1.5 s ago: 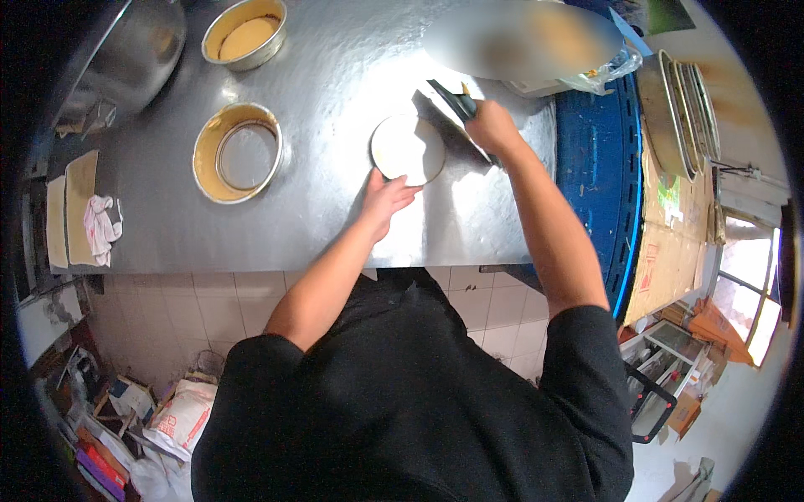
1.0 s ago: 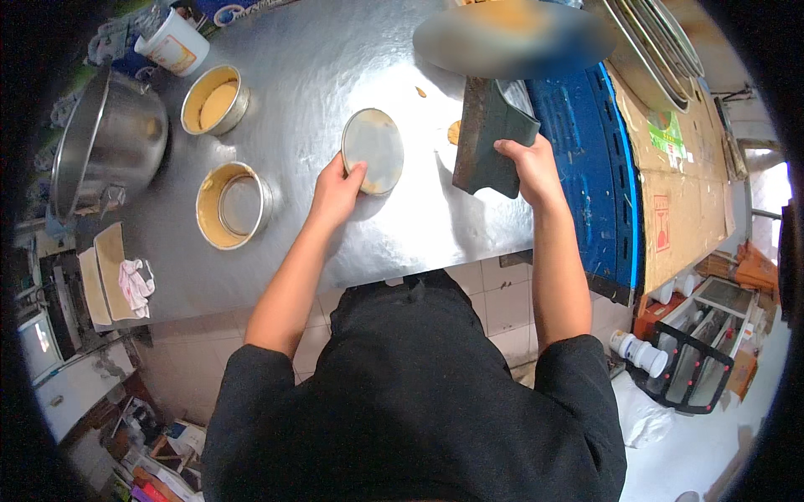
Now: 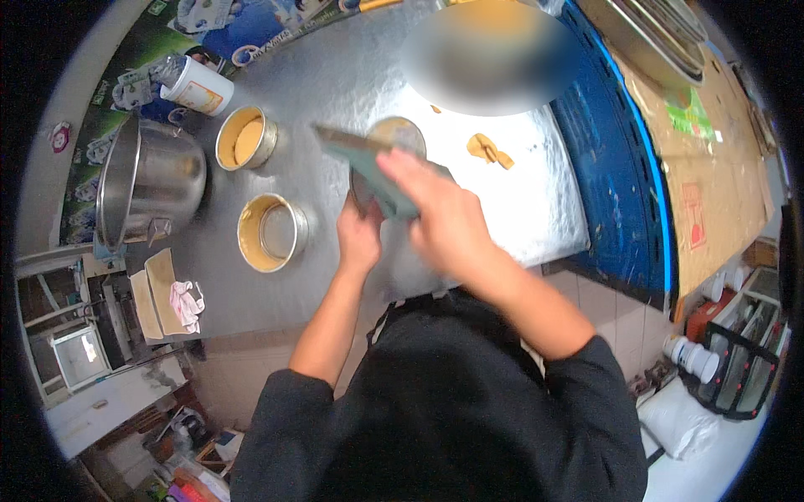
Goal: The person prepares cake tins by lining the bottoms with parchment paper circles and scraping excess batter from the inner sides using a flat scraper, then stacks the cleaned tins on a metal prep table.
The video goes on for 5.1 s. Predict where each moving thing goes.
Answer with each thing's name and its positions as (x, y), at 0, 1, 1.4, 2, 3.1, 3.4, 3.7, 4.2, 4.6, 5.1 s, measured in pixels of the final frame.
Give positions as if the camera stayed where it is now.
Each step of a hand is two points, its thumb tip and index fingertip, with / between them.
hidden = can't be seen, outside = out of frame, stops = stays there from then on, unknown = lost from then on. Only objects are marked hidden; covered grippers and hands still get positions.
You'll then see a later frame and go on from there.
wide green scraper with metal blade: (377, 166) (404, 185) (362, 207) (380, 180) (464, 174) (398, 213) (396, 187) (446, 192) (472, 173) (393, 210)
round metal tin base: (389, 157) (394, 162) (388, 166) (377, 154) (401, 181) (394, 176) (389, 178) (373, 171) (408, 191) (394, 170)
left hand: (377, 198)/(373, 181) (391, 189)/(394, 167) (387, 200)/(380, 177) (375, 195)/(364, 165) (390, 197)/(401, 183) (393, 215)/(391, 185) (392, 218)/(385, 191) (384, 204)/(381, 180) (378, 203)/(402, 187) (403, 217)/(400, 188)
right hand: (439, 188)/(405, 141) (446, 206)/(408, 171) (421, 218)/(379, 178) (415, 218)/(371, 177) (461, 192)/(447, 170) (439, 238)/(401, 203) (437, 225)/(397, 183) (448, 187)/(447, 178) (464, 185)/(457, 171) (446, 225)/(400, 190)

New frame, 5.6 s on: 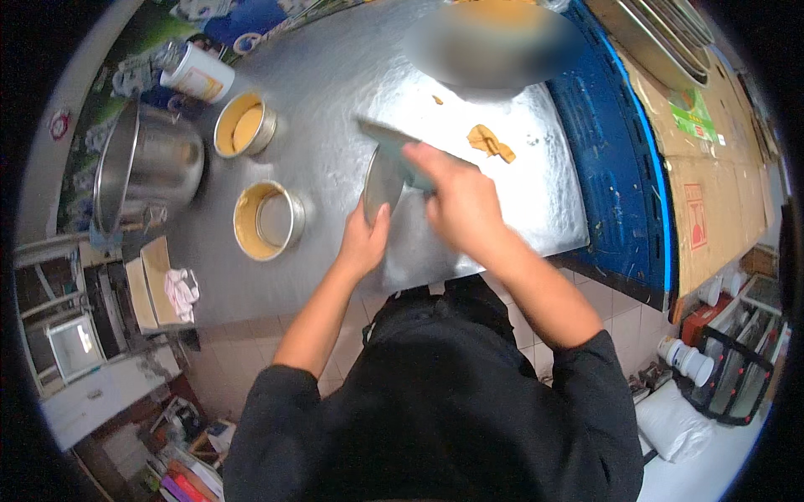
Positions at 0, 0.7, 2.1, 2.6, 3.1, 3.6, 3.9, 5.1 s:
wide green scraper with metal blade: (410, 151) (522, 227) (457, 212) (486, 47) outside (556, 178) (473, 203) (464, 196)
round metal tin base: (384, 179) (639, 143) (713, 180) stops
round loose-bottom cake tin: (268, 221) (268, 221) (268, 221) (268, 221) (268, 221) (268, 221) (331, 168) (450, 128)
small clump of cake scraps: (491, 143) (491, 143) (407, 164) hidden hidden hidden hidden hidden
left hand: (387, 215)/(382, 194) (644, 153)/(645, 148) (394, 125)/(393, 107) (463, 24)/(473, 7) outside (253, 238)/(230, 246) (311, 175)/(296, 147) (418, 135)/(444, 103)
right hand: (423, 208)/(386, 170) (547, 200)/(546, 194) (473, 199)/(483, 188) (498, 27)/(498, 20) outside (580, 154)/(582, 144) (488, 178)/(494, 153) (433, 126)/(438, 102)

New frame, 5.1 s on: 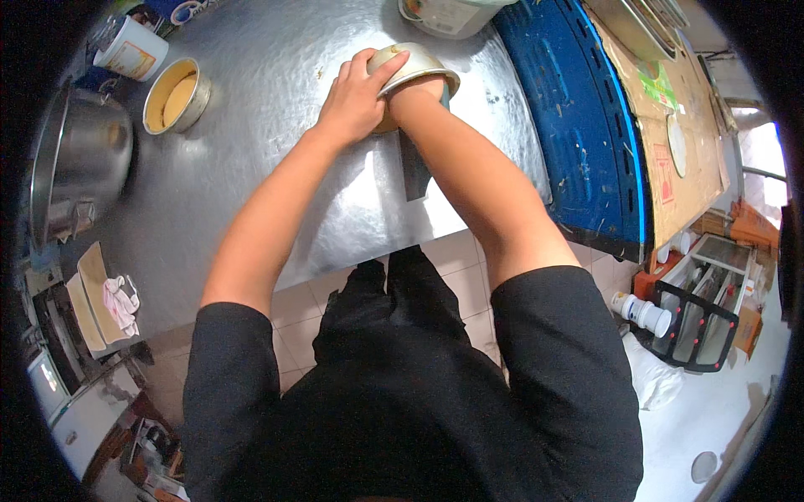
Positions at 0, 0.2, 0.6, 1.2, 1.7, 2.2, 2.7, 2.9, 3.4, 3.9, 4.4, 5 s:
wide green scraper with metal blade: (418, 157) (417, 157) (434, 154) (439, 148) (423, 146) (423, 146) (410, 152) (436, 146) (435, 148) (439, 144) (434, 146) (434, 150)
round loose-bottom cake tin: (412, 78) (411, 78) (424, 75) (426, 71) (399, 79) (400, 76) (388, 80) (423, 70) (422, 69) (415, 70) (418, 71) (413, 77)
left hand: (371, 91)/(403, 54) (373, 96)/(407, 58) (383, 98)/(417, 57) (400, 101)/(388, 50) (376, 115)/(347, 75) (382, 99)/(346, 66) (372, 112)/(343, 75) (392, 93)/(375, 45) (397, 87)/(375, 40) (398, 98)/(366, 53) (393, 98)/(367, 56) (387, 104)/(361, 61)
right hand: (385, 83)/(390, 59) (394, 86)/(400, 60) (390, 85)/(403, 61) (392, 80)/(399, 67) (385, 112)/(382, 83) (386, 107)/(378, 70) (374, 99)/(375, 70) (404, 104)/(397, 67) (388, 83)/(393, 64) (398, 97)/(391, 60) (396, 99)/(400, 71) (390, 98)/(387, 75)

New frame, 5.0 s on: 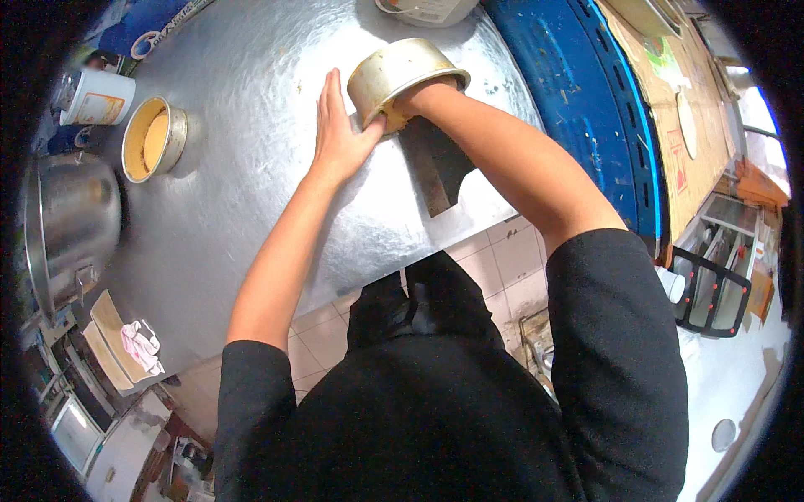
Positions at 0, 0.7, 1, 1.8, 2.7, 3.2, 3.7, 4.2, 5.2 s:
wide green scraper with metal blade: (438, 157) (427, 158) (430, 167) (465, 166) (473, 167) (488, 164) stops
round metal tin base: (687, 123) (687, 123) (687, 123) (687, 123) (687, 123) (687, 123) (687, 123) (659, 119) (412, 142)
round loose-bottom cake tin: (406, 80) (389, 79) (406, 87) (340, 114) (270, 189) (292, 156) (279, 156) (346, 123) (409, 112)
left hand: (380, 111)/(344, 67) (377, 118)/(339, 76) (384, 112)/(347, 69) (306, 144)/(339, 142) (271, 228)/(253, 203) (291, 207)/(278, 201) (240, 178)/(258, 172) (261, 161)/(305, 146) (274, 168)/(340, 139)
right hand: (382, 102)/(375, 76) (374, 101)/(363, 76) (380, 112)/(374, 90) (428, 84)/(447, 103) (445, 127)/(455, 107) (389, 99)/(375, 65) (705, 117)/(713, 113) (658, 152)/(666, 135) (484, 176)/(496, 139)

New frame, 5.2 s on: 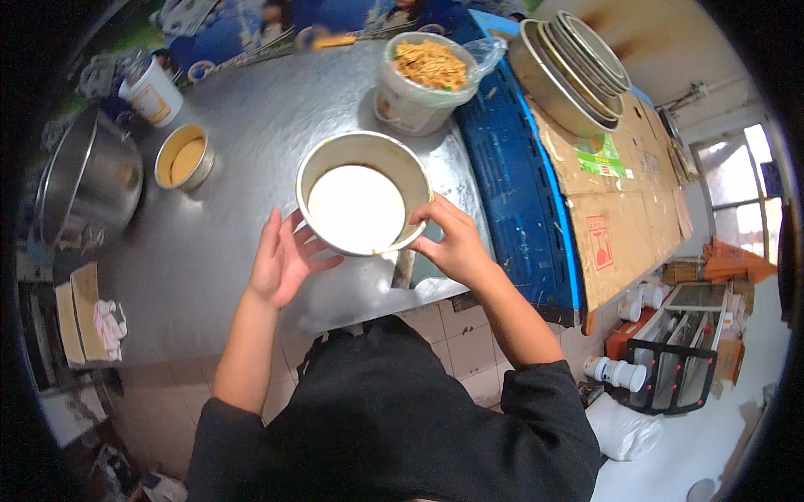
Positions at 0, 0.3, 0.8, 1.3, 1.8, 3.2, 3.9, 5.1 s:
wide green scraper with metal blade: (418, 266) (418, 266) (418, 266) (429, 237) (435, 213) (353, 190) (385, 146) (384, 243)
round metal tin base: (357, 210) (565, 66) hidden hidden hidden hidden hidden hidden
round loose-bottom cake tin: (363, 195) (572, 59) (594, 34) hidden hidden hidden hidden hidden
round loose-bottom cake tin: (183, 157) (183, 157) (183, 157) (183, 157) (183, 157) (183, 157) (183, 157) (194, 169)
wide strip of cake crust: (349, 196) (349, 196) (349, 196) (349, 196) (349, 196) (305, 238) hidden hidden
left hand: (275, 210)/(319, 205) (336, 235)/(348, 240) (359, 263)/(357, 252) (409, 284)/(409, 259) (335, 269)/(337, 254) (288, 255)/(271, 237) (375, 139)/(383, 119) (173, 187)/(170, 194)
right hand: (408, 244)/(416, 218) (584, 105)/(589, 97) (595, 44)/(608, 50) (443, 247)/(461, 238) (453, 205)/(456, 202) (372, 176)/(377, 164) (392, 146)/(400, 137) (438, 235)/(439, 226)

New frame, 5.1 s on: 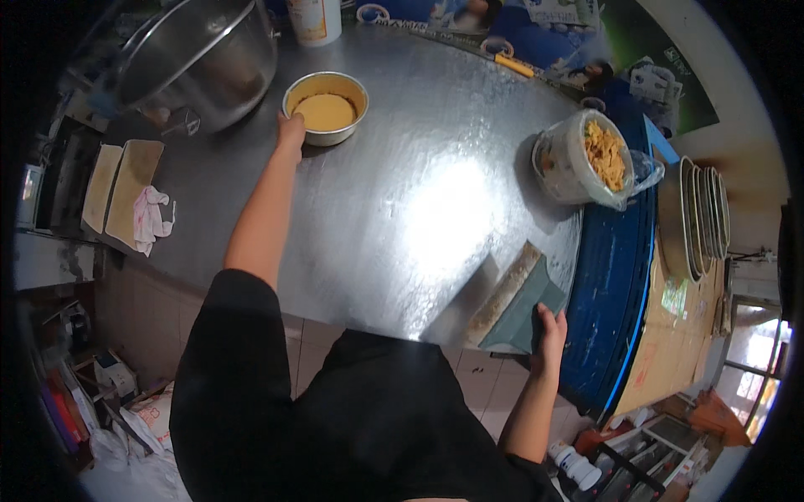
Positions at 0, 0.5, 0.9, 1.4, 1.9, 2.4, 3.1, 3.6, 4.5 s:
wide green scraper with metal blade: (519, 304) (442, 227) (403, 229) (506, 274) (552, 296) (479, 277) (478, 197) (545, 255) (475, 284)
round loose-bottom cake tin: (325, 108) (344, 203) (353, 204) (299, 201) stops
round metal tin base: (325, 113) (342, 204) (377, 200) (503, 236) (463, 232) (466, 233) (466, 240) (467, 257) (473, 255)
thin roll of cake crust: hidden hidden hidden hidden hidden hidden (475, 186) (500, 201) (500, 201)
left hand: (296, 114)/(285, 117) (300, 211)/(323, 201) (318, 215)/(348, 202) (321, 256)/(328, 259) (437, 246)/(434, 242) (450, 255)/(452, 249) (454, 265)/(455, 260) (454, 231)/(450, 236) (454, 272)/(461, 268)
right hand: (543, 306)/(544, 297) (455, 237)/(453, 204) (394, 209)/(405, 203) (507, 242)/(518, 245) (571, 301)/(566, 286) (495, 294)/(485, 273) (495, 214)/(496, 210) (545, 273)/(548, 268) (497, 309)/(492, 288)

